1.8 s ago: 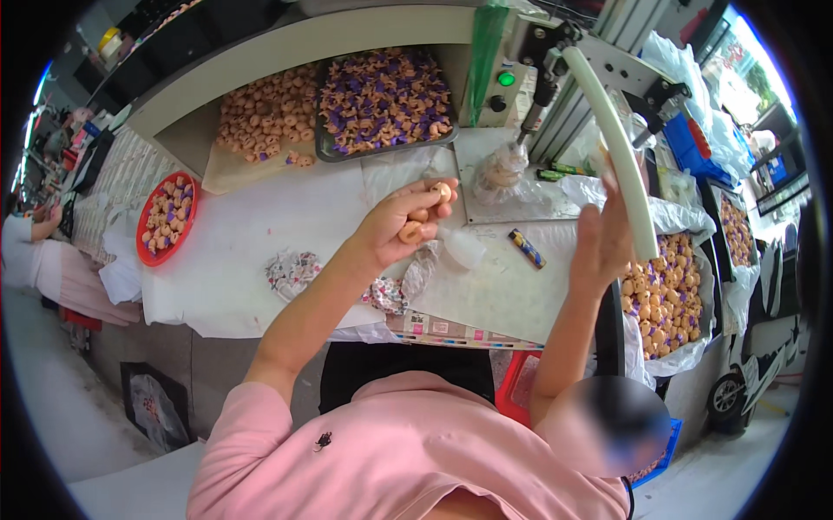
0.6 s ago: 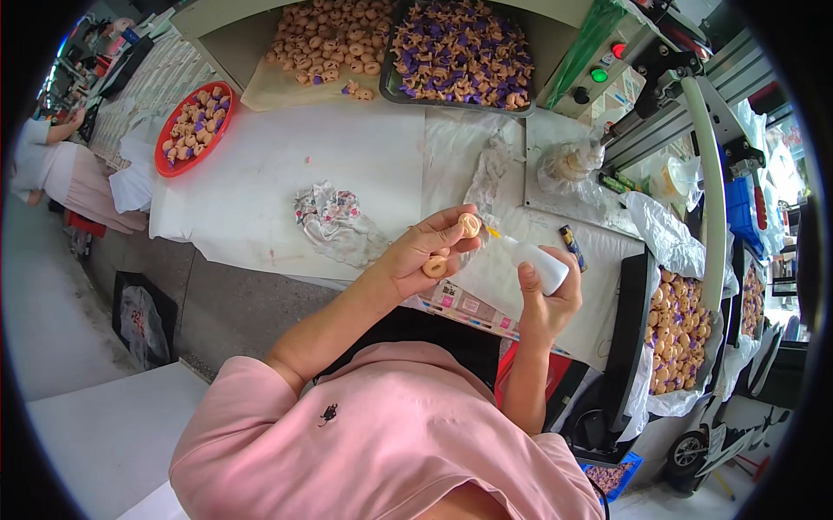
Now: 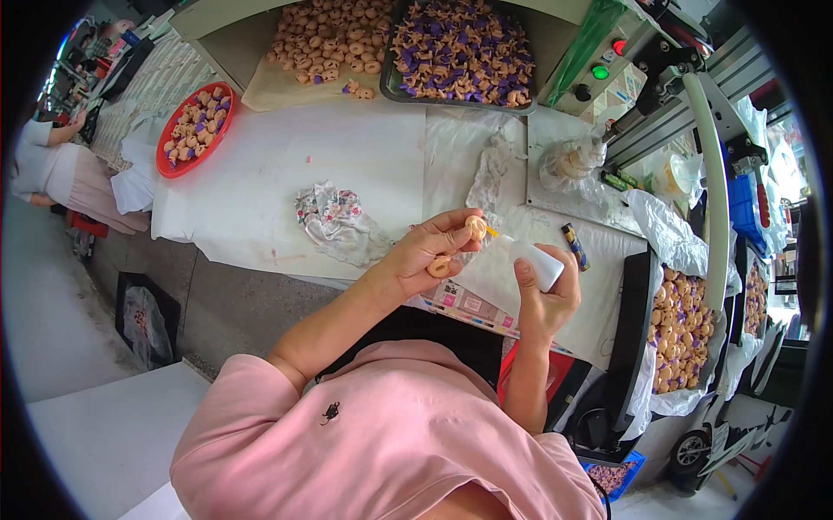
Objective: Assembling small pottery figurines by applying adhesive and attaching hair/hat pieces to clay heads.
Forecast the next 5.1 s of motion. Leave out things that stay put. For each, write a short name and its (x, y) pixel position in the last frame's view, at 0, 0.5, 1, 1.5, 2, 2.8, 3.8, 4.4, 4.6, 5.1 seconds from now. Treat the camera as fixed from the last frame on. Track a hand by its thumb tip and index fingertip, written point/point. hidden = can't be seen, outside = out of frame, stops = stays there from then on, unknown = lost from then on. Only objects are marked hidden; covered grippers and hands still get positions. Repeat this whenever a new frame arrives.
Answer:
white glue bottle with yellow nozzle: (535, 263) (542, 276) (538, 277) (543, 276) (542, 275) (516, 227) (510, 219) stops
floral cloth rag: (332, 217) (332, 217) (332, 217) (332, 217) (332, 217) (332, 217) (347, 219) (382, 226) (371, 211) (375, 211)
peach figurine head: (475, 227) (475, 229) (476, 230) (476, 229) (476, 229) (459, 224) (322, 215) (361, 231) (375, 235) (393, 240)
peach figurine head: (448, 242) (452, 235) (451, 236) (451, 234) (452, 235) (441, 243) hidden hidden (354, 245) (371, 248)
peach figurine head: (440, 266) (440, 268) (439, 267) (438, 267) (438, 268) (420, 268) (310, 269) (338, 281) (350, 282) (364, 284)
left hand: (465, 229)/(479, 215) (467, 236)/(475, 211) (467, 240)/(476, 212) (467, 239)/(475, 212) (468, 238)/(475, 213) (440, 216)/(469, 213) (304, 216)/(326, 199) (349, 236)/(362, 216) (362, 239)/(375, 220) (380, 239)/(396, 225)
right hand: (516, 258)/(537, 252) (522, 269)/(545, 263) (518, 270)/(541, 265) (523, 271)/(545, 266) (523, 269)/(544, 266) (522, 221)/(534, 217) (391, 264)/(388, 248) (415, 228)/(415, 226) (390, 241)/(394, 230) (414, 228)/(417, 224)

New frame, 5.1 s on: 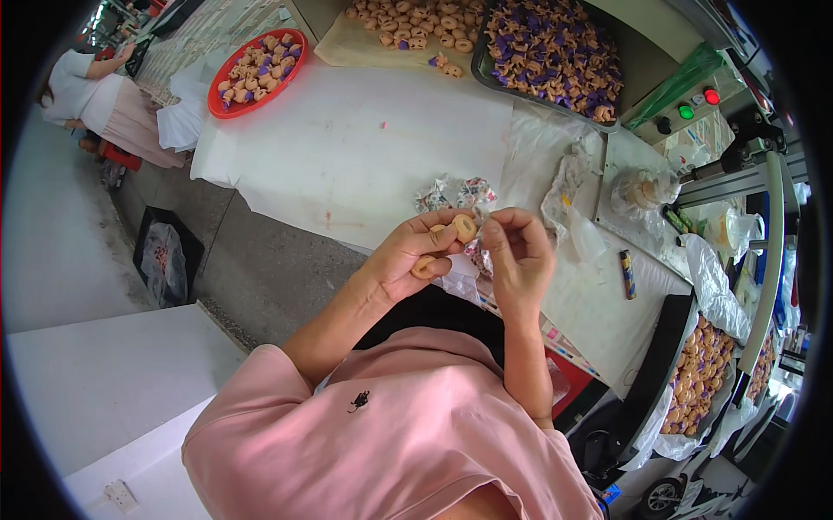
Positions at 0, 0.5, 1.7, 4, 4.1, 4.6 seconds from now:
floral cloth rag: (466, 199) (487, 211) stops
peach figurine head: (463, 229) (465, 231) (474, 212) (515, 233) (514, 232) (556, 210)
peach figurine head: (424, 268) (422, 271) (431, 262) (462, 267) (462, 266) (502, 238)
purple and peach figurine piece: hidden hidden (542, 183) (519, 210) (517, 209) (563, 192)
assembled purple and peach figurine: hidden hidden hidden (603, 263) (603, 263) (677, 308)
left hand: (452, 226)/(468, 214) (450, 227)/(477, 218) (458, 206)/(487, 200) (507, 231)/(527, 225) (506, 230)/(526, 223) (552, 208)/(566, 204)
right hand: (490, 222)/(493, 218) (521, 194)/(519, 189) (543, 194)/(541, 182) (634, 227)/(649, 212) (631, 237)/(644, 222) (668, 314)/(682, 313)

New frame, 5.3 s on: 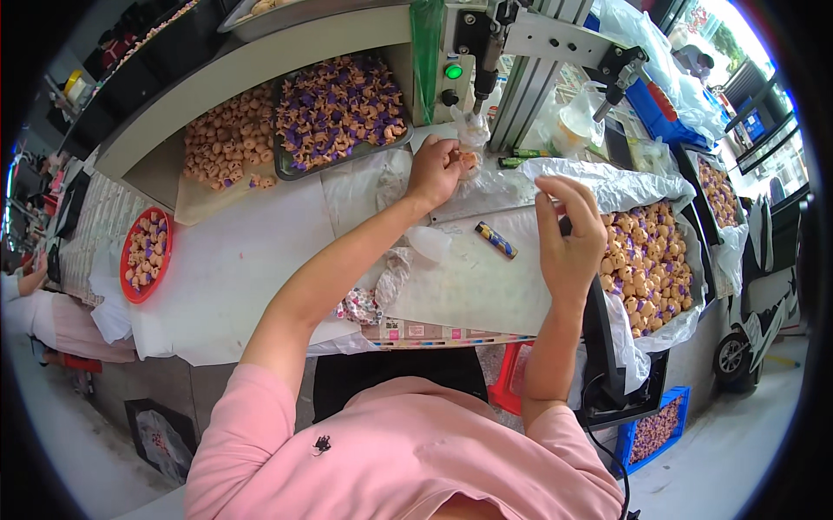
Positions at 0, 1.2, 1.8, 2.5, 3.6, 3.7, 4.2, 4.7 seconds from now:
white glue bottle with yellow nozzle: (428, 242) (428, 242) (442, 247) (450, 288) (455, 295) stops
peach figurine head: hidden (363, 208) (364, 266) (385, 274) stops
peach figurine head: hidden (358, 253) (366, 274) (376, 296) hidden hidden hidden hidden
left hand: (468, 165)/(461, 153) (353, 205)/(368, 199) (351, 265)/(363, 249) (372, 274)/(384, 258) (375, 279)/(385, 257) stops
right hand: (548, 193)/(545, 180) (433, 252)/(436, 229) (436, 261)/(453, 235) (427, 298)/(451, 274) (431, 302)/(455, 281) stops

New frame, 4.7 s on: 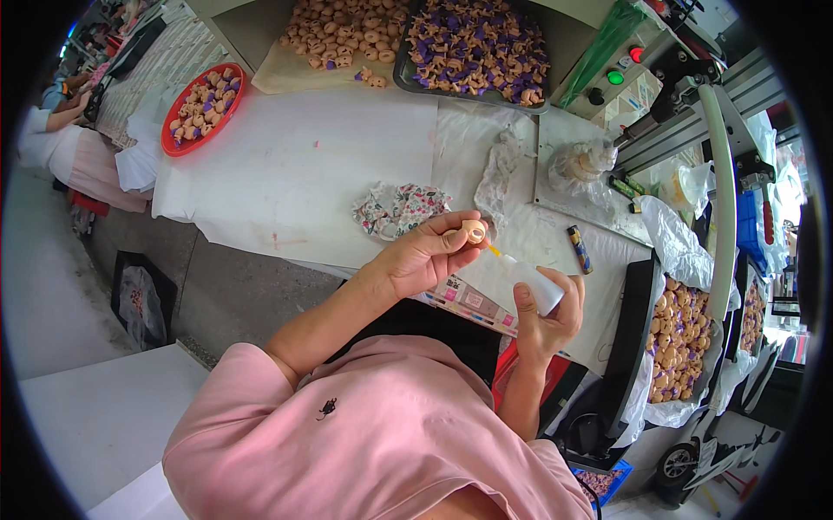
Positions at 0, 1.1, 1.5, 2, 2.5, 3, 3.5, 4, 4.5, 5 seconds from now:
peach figurine head: (474, 231) (392, 211) (354, 221) (357, 219) (351, 209) (302, 214) (375, 186) (438, 225) (448, 240) (462, 238)
peach figurine head: hidden (381, 228) (345, 237) hidden hidden hidden hidden (406, 223) (411, 233) (427, 229)
purple and peach figurine piece: (363, 74) (363, 74) (363, 74) (363, 74) (363, 74) (311, 96) (389, 179) (454, 227) (468, 242) (484, 239)
left hand: (462, 234)/(477, 213) (369, 206)/(400, 203) (333, 216)/(362, 209) (335, 216)/(364, 208) (330, 208)/(355, 200) (282, 214)/(304, 201) (356, 186)/(379, 170) (426, 223)/(444, 207) (444, 244)/(453, 228) (456, 236)/(465, 230)
right hand: (514, 281)/(542, 272) (460, 117)/(456, 104) (428, 80)/(419, 71) (378, 79)/(375, 70) (372, 80)/(361, 77) (315, 102)/(310, 94) (405, 187)/(383, 156) (468, 239)/(460, 218) (472, 258)/(471, 237) (481, 250)/(479, 225)

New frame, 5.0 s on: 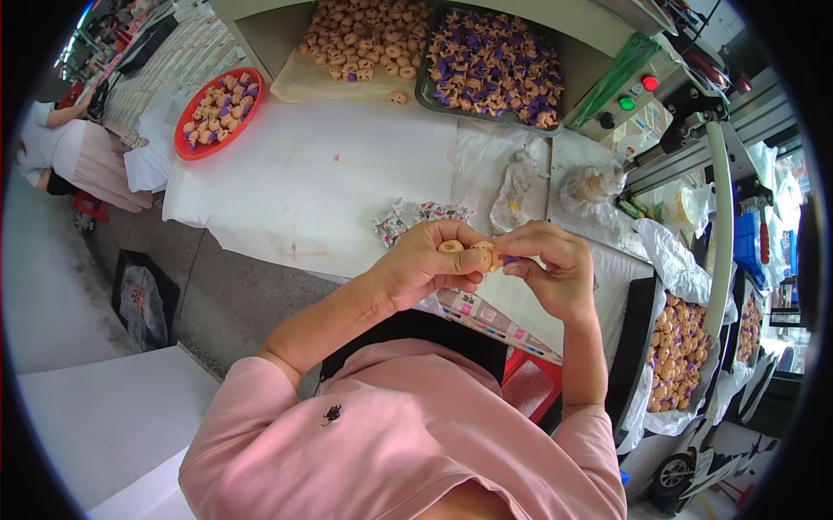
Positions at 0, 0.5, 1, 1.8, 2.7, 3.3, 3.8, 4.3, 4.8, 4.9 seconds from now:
white press lever: (724, 224) (781, 171) (700, 52) (700, 52) (700, 52) hidden (784, 255) (724, 213) (725, 203) (725, 203)
peach figurine head: (483, 257) (484, 230) (473, 216) (541, 185) (575, 175) (564, 166) hidden hidden hidden hidden
purple and peach figurine piece: (505, 260) (491, 213) (472, 198) (545, 169) (574, 168) hidden hidden hidden hidden hidden
left hand: (479, 256)/(485, 250) (476, 231)/(486, 222) (473, 217)/(484, 207) (538, 181)/(541, 179) (579, 182)/(572, 169) (578, 180)/(562, 170) (571, 186)/(568, 164) (558, 176)/(558, 155) (531, 252)/(539, 232) (533, 279)/(542, 261)
right hand: (501, 269)/(501, 247) (771, 181)/(777, 158) (660, 192)/(664, 191) (685, 332)/(703, 326) (639, 251)/(646, 238) (727, 49)/(735, 47) (781, 297)/(766, 266) (694, 285)/(681, 278) (706, 290)/(690, 278) (709, 291)/(692, 278)

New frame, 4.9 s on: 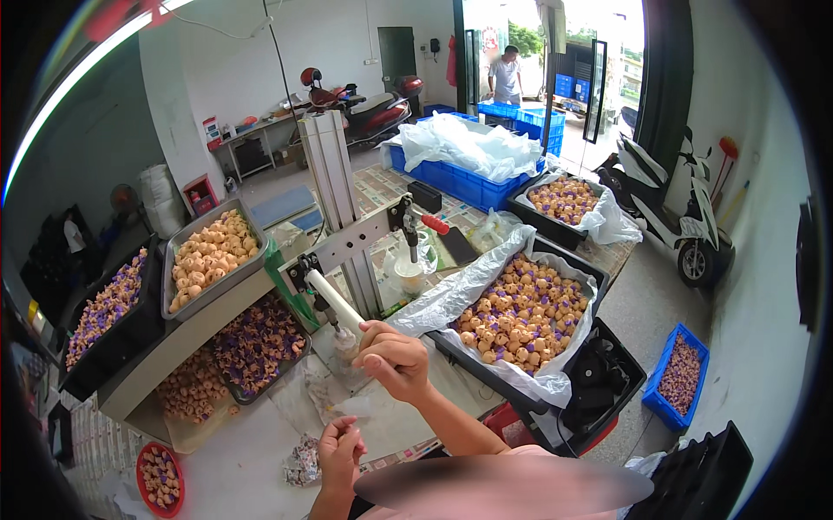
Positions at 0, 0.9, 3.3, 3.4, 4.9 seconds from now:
white glue bottle with yellow nozzle: (354, 407) hidden (354, 407) (353, 407) (382, 441)
white press lever: (341, 307) (342, 309) (356, 319) stops
peach figurine head: hidden hidden (342, 472) (341, 471) (350, 453)
left hand: (358, 432)/(352, 420) outside (333, 472)/(344, 462) (331, 472)/(342, 463) (345, 458)/(346, 444)
right hand: (365, 359)/(359, 364) (396, 331)/(395, 352) (370, 411)/(367, 399) (370, 411)/(368, 400) (377, 448)/(383, 432)

